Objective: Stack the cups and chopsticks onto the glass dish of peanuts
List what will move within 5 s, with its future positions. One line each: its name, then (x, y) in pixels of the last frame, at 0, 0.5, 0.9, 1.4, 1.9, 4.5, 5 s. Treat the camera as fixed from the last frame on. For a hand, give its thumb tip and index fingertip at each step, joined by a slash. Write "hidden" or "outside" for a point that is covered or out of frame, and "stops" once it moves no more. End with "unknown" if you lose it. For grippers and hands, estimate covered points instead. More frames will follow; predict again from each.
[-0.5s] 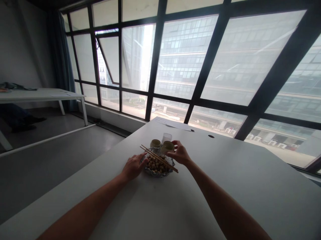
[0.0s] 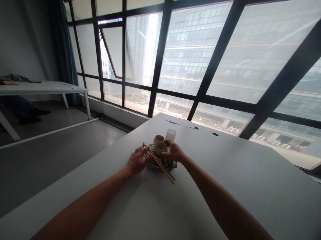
green ceramic teacup: (159, 139) (157, 139) (157, 140) (157, 131) (173, 154) (169, 157) (169, 157)
right hand: (161, 154)/(163, 144) (155, 141)/(159, 134) (153, 143)/(158, 139) (155, 135)/(160, 129) (169, 155)/(172, 148) unknown

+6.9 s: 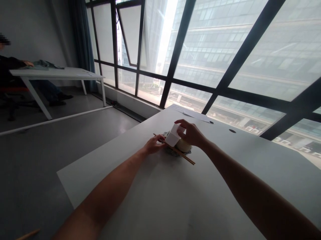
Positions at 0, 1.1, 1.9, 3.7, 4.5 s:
translucent plastic cup: (177, 131) (179, 132) (199, 125) (195, 144) (189, 138)
translucent plastic cup: (172, 139) (175, 141) (191, 128) hidden (172, 128)
pair of wooden chopsticks: (176, 150) (173, 150) (174, 147) (198, 153) (198, 153)
right hand: (179, 131)/(174, 124) (180, 136)/(177, 129) (197, 128)/(198, 126) (196, 146)/(193, 141) (193, 146)/(192, 136)

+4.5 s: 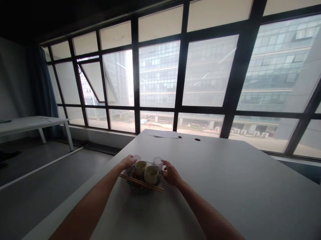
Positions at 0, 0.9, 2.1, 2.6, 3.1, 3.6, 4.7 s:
green ceramic teacup: (140, 169) (140, 169) (142, 170) (143, 171) (142, 174) (142, 176) (141, 153)
green ceramic teacup: (151, 175) (151, 175) (151, 175) (151, 175) (153, 182) (159, 159) (153, 161)
left hand: (136, 159)/(134, 157) (138, 159)/(137, 156) (143, 161)/(141, 163) (144, 165)/(141, 166) (140, 175)/(138, 169) (139, 174)/(138, 168) (141, 151)/(138, 148)
right hand: (164, 172)/(161, 160) (161, 163)/(157, 158) (165, 169)/(162, 170) (162, 169)/(160, 167) (151, 193)/(153, 190) (157, 162)/(161, 165) (151, 163)/(154, 163)

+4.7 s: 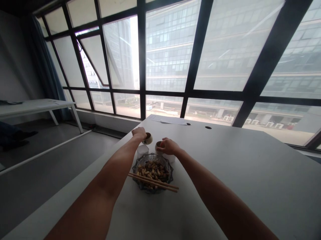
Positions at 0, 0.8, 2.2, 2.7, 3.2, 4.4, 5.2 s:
green ceramic teacup: (147, 138) (146, 147) stops
translucent plastic cup: (143, 151) (143, 151) (128, 154) (129, 154) (125, 154) (132, 155) (131, 154)
pair of wooden chopsticks: (153, 183) (153, 183) (153, 183) (146, 181) (156, 166) (162, 167) (160, 151)
left hand: (147, 136)/(144, 133) (142, 144)/(136, 144) (137, 158)/(129, 151) (138, 157)/(128, 148) (135, 152)/(129, 146) (139, 155)/(132, 148) (139, 155)/(132, 148)
right hand: (158, 149)/(161, 149) (166, 168)/(167, 165) (180, 158)/(179, 167) (173, 186)/(173, 185) (178, 166)/(181, 171) (155, 167)/(153, 168) (158, 158)/(160, 160)

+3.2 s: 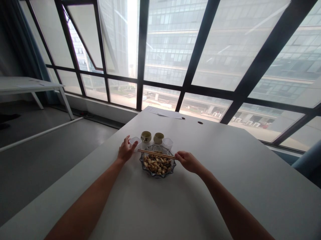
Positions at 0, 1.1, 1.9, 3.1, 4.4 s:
translucent plastic cup: (167, 143) (167, 143) (167, 143) (167, 143) (171, 137)
translucent plastic cup: (134, 143) (136, 144) (137, 143) (137, 143) (162, 147)
pair of wooden chopsticks: (158, 154) (164, 155) (162, 142) (191, 163) hidden
left hand: (136, 142)/(129, 136) (139, 145)/(132, 138) (139, 144)/(132, 138) (139, 146)/(131, 138) (157, 151)/(153, 141)
right hand: (175, 154)/(176, 159) (156, 155)/(154, 156) (159, 147)/(159, 149) (185, 156)/(184, 150) (176, 139)/(173, 139)

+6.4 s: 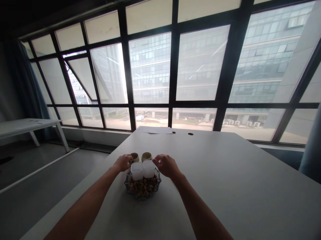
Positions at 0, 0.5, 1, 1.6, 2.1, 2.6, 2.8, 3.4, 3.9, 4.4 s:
green ceramic teacup: (133, 158) (129, 149) (152, 176) (152, 180) stops
green ceramic teacup: (146, 157) (146, 157) (146, 157) (149, 157) (149, 157) (135, 159) (133, 178) (136, 178) stops
translucent plastic cup: (149, 169) (148, 166) (155, 155) (161, 150) (159, 151) (162, 148) (160, 149) (158, 150) (145, 158) (146, 160)
translucent plastic cup: (137, 171) (137, 171) (137, 171) (137, 171) (137, 171) (137, 171) (137, 171) (137, 171) (137, 168) (136, 165)
left hand: (131, 164)/(133, 161) (128, 156)/(126, 154) (149, 185)/(151, 177) (148, 159)/(147, 158) (149, 161)/(148, 159) (131, 161)/(131, 163) (130, 184)/(129, 187) (132, 184)/(132, 188) (139, 182)/(138, 179) (144, 158)/(144, 150)
right hand: (154, 159)/(154, 162) (151, 170)/(152, 168) (155, 158)/(157, 159) (161, 152)/(163, 153) (159, 153)/(162, 154) (162, 150)/(164, 151) (160, 151)/(162, 152) (158, 153)/(161, 153) (149, 159)/(148, 160) (148, 160)/(144, 158)

